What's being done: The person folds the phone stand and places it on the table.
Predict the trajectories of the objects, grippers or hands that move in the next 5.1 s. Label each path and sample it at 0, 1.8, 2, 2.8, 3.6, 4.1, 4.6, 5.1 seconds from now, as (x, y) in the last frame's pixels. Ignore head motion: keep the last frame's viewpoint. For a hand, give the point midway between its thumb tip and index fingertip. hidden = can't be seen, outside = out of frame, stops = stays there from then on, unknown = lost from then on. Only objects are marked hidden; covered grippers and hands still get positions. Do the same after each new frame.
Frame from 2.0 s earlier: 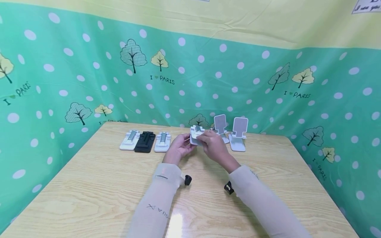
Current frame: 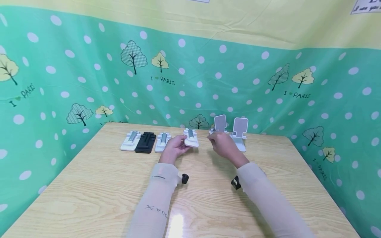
white folding phone stand: (191, 138) (181, 138) stops
white folding phone stand: (239, 134) (239, 134) (239, 134) (239, 135) (232, 133) (224, 134) (215, 133) (207, 133)
left hand: (185, 137) (169, 131) (170, 131) (177, 126) (184, 131) (193, 135) (195, 136) (198, 138)
right hand: (207, 140) (247, 120) (246, 121) (248, 123) (239, 119) (229, 119) (219, 118) (211, 118)

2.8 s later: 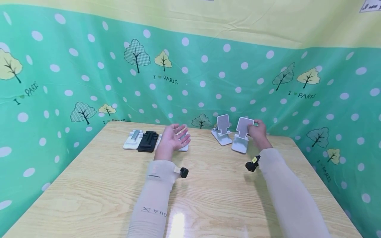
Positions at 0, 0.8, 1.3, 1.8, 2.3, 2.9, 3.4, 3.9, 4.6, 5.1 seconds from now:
white folding phone stand: (242, 135) (235, 133) (227, 134) (217, 133) (210, 133) (204, 133) stops
left hand: (179, 125) (186, 131) (196, 135) (198, 136) (201, 137) (200, 142) stops
right hand: (251, 123) (243, 119) (232, 119) (222, 118) (214, 118) (207, 117) (206, 118) stops

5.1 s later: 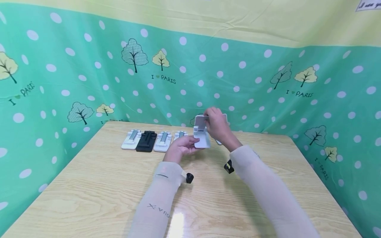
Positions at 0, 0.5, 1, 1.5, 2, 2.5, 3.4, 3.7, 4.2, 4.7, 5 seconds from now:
left hand: (197, 139) (196, 140) (197, 140) (196, 139) (190, 134) stops
right hand: (203, 119) (203, 122) (203, 126) (202, 129) (201, 132) (200, 134) (199, 140) (199, 142) (199, 144) stops

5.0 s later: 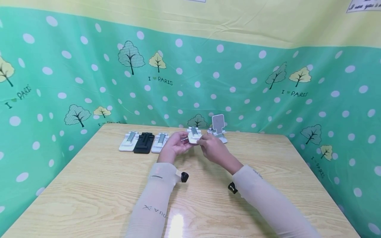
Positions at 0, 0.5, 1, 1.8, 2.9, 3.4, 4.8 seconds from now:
white folding phone stand: (194, 135) (196, 138) (199, 143) (197, 144) (198, 150) stops
white folding phone stand: (218, 128) (218, 128) (218, 128) (217, 128) (219, 129) (213, 125) (207, 126)
left hand: (187, 134) (191, 138) (193, 141) (189, 135) (195, 133) (197, 135) (201, 136)
right hand: (197, 145) (199, 145) (214, 125) (221, 119) (224, 121) (219, 116) (210, 117)

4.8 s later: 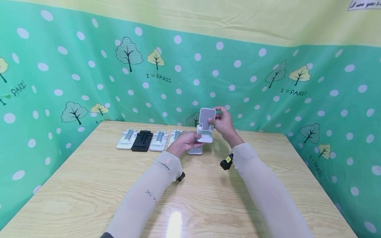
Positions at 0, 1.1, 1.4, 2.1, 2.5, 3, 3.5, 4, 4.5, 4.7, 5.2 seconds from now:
right hand: (209, 115) (211, 117) (211, 117) (211, 117) (209, 114) (209, 116) (209, 120) (206, 123) (205, 127) (204, 128) (205, 132)

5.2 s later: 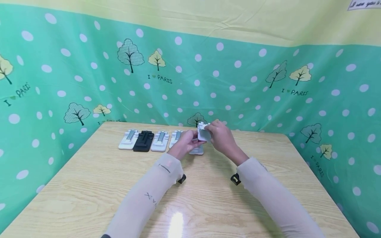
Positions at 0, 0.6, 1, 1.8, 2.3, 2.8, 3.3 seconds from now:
white folding phone stand: (204, 132) (203, 132) (204, 132) (208, 133) (211, 134) (211, 139) (210, 140)
left hand: (197, 132) (197, 133) (197, 133) (202, 132) (205, 136) (208, 141) (208, 140)
right hand: (206, 132) (205, 136) (205, 139) (208, 143) (211, 144) stops

